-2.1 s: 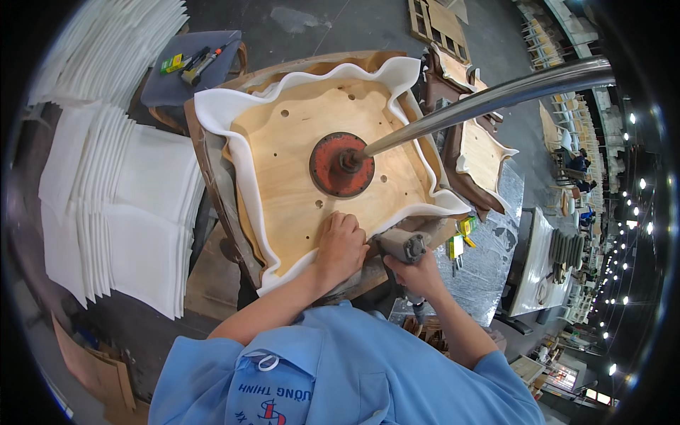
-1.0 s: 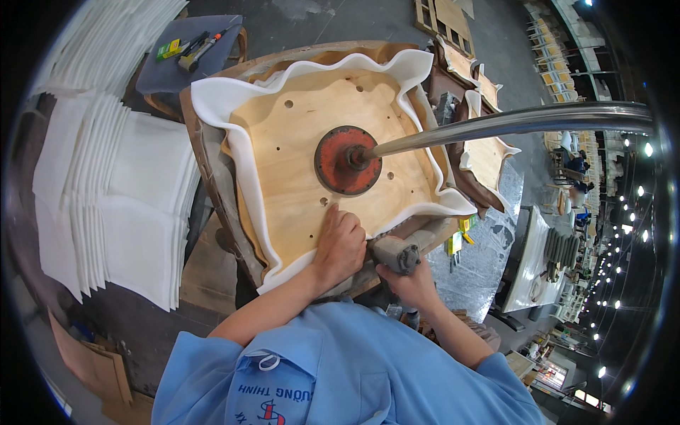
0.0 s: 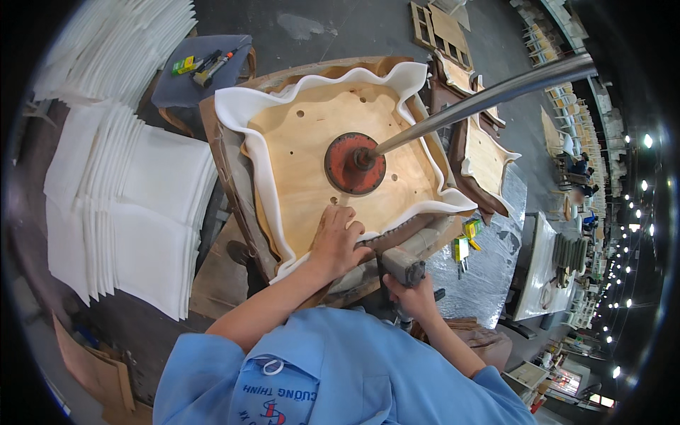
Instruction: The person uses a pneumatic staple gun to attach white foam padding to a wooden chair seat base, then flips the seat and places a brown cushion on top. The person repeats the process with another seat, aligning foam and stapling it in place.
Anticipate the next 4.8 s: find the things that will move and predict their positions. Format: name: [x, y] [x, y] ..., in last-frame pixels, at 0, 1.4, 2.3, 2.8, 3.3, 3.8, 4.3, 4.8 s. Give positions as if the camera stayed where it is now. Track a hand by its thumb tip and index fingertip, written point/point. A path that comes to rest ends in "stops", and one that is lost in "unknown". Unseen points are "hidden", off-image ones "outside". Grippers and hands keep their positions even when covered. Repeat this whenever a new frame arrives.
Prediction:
grey pneumatic staple gun: [403, 268] [372, 312] [393, 301] [394, 289] [392, 286] [405, 274] [406, 275] [375, 295]
wooden chair seat with white foam and brown cover: [342, 173] [352, 184] [350, 183] [353, 186] [351, 187] [352, 181] stops
left hand: [363, 246]/[358, 234] [352, 270]/[351, 264] [365, 272]/[361, 268] [370, 269]/[366, 268] [372, 270]/[367, 267] [326, 269]/[321, 257] [320, 271]/[315, 264] [335, 266]/[328, 264]
right hand: [385, 279]/[394, 253] [354, 312]/[379, 295] [377, 304]/[384, 294] [379, 291]/[382, 291] [376, 286]/[382, 285] [388, 276]/[393, 277] [389, 277]/[397, 273] [356, 300]/[374, 275]

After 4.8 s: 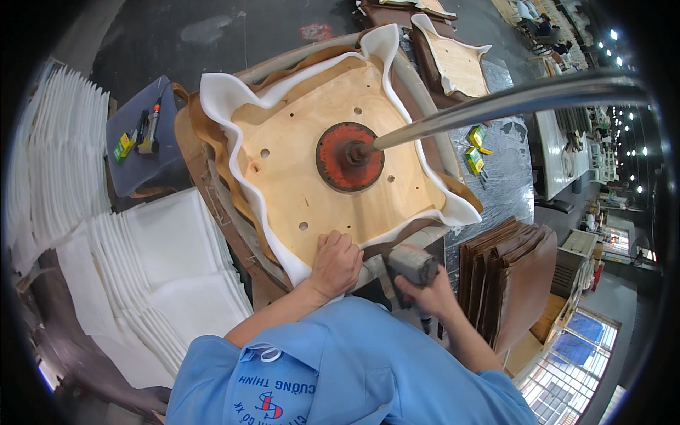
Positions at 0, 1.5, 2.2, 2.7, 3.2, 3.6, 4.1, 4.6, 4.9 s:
grey pneumatic staple gun: [411, 267] [438, 248] [432, 225] [428, 224] [425, 228] [419, 233] [417, 232] [411, 237] [410, 243]
left hand: [362, 255]/[355, 257] [403, 235]/[401, 225] [405, 226]/[404, 212] [401, 227]/[400, 213] [396, 231]/[395, 216] [393, 228]/[389, 216] [387, 232]/[385, 221] [380, 230]/[377, 225] [376, 228]/[374, 223]
right hand: [395, 281]/[402, 247] [422, 259]/[429, 234] [419, 237]/[423, 228] [415, 238]/[418, 223] [411, 241]/[414, 229] [408, 247]/[409, 234] [402, 248]/[406, 237] [397, 254]/[400, 237] [395, 256]/[399, 244]

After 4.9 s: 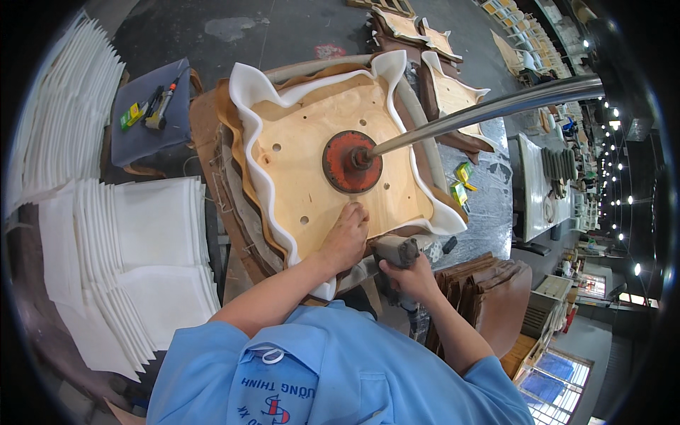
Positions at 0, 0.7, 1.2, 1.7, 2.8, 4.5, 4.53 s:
grey pneumatic staple gun: [395, 253] [395, 252] [409, 248] [414, 292] [400, 283] [407, 262] [407, 262]
left hand: [363, 237]/[363, 232] [271, 224]/[283, 214] [299, 255]/[303, 245] [310, 252]/[307, 244] [384, 248]/[378, 242] [379, 246]/[372, 241] [378, 248]/[370, 242]
right hand: [380, 263]/[384, 254] [377, 263]/[382, 252] [401, 253]/[421, 226] [399, 291]/[421, 274] [385, 284]/[396, 266] [390, 270]/[396, 267] [390, 269]/[396, 267]

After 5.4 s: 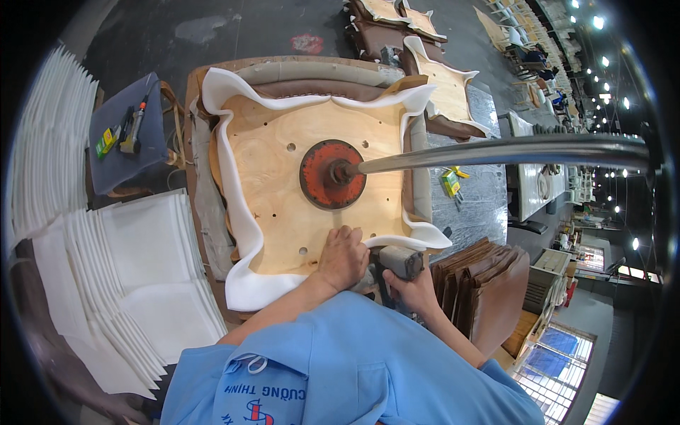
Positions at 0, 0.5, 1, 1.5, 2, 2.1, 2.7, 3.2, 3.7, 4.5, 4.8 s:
grey pneumatic staple gun: [399, 262] [398, 257] [396, 275] [406, 260] [410, 255] [412, 255] [383, 263] [384, 264] [377, 262] [411, 266] [403, 262]
left hand: [369, 254]/[362, 254] [369, 255]/[364, 252] [350, 297]/[345, 284] [341, 272]/[333, 266] [352, 268]/[342, 267] [353, 266]/[343, 267] [351, 255]/[342, 251] [345, 257]/[340, 255] [346, 255]/[340, 254] [362, 253]/[359, 244] [371, 242]/[362, 234]
right hand: [383, 272]/[388, 263] [382, 266]/[387, 255] [378, 286]/[389, 263] [390, 266]/[406, 241] [396, 264]/[409, 237] [398, 264]/[410, 238] [365, 276]/[373, 253] [366, 275]/[374, 249] [360, 277]/[368, 249] [395, 269]/[397, 262] [389, 267]/[391, 257]

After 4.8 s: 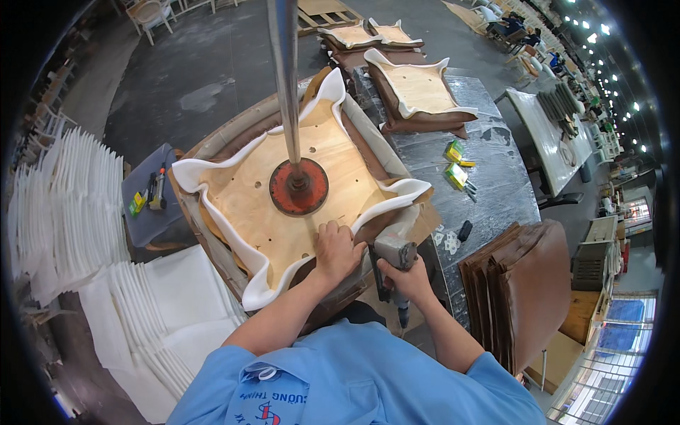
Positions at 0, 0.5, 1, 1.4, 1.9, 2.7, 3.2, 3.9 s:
grey pneumatic staple gun: [394, 255] [396, 237] [393, 231] [394, 235] [390, 231] [396, 237] [387, 235] [390, 240]
right hand: [377, 262]/[383, 253] [382, 251]/[385, 229] [380, 246]/[381, 231] [383, 252]/[385, 234] [379, 248]/[380, 233] [381, 253]/[385, 229] [376, 252]/[377, 232] [376, 257]/[379, 231]

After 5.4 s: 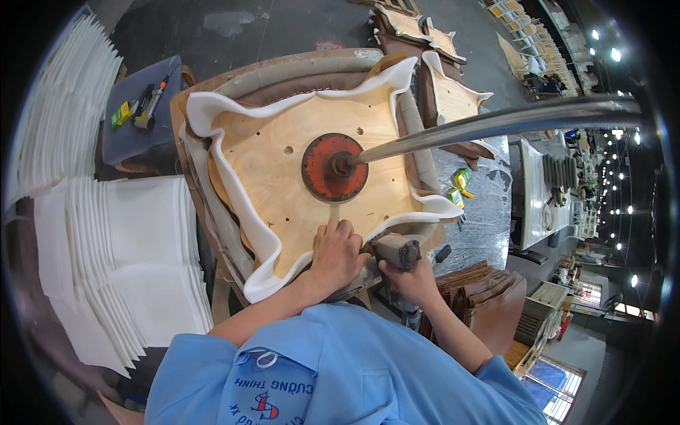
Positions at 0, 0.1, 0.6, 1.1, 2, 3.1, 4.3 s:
grey pneumatic staple gun: [397, 252] [403, 257] [393, 261] [400, 258] [396, 262] [388, 264] [377, 260]
left hand: [363, 253]/[359, 248] [362, 252]/[358, 248] [363, 251]/[360, 249] [358, 250]/[355, 247] [352, 245]/[350, 243] [354, 246]/[352, 243] [333, 262]/[335, 256]
right hand: [381, 268]/[389, 242] [383, 270]/[391, 244] [377, 274]/[386, 248] [381, 271]/[388, 246] [377, 273]/[386, 247] [370, 277]/[380, 251] [357, 271]/[367, 255]

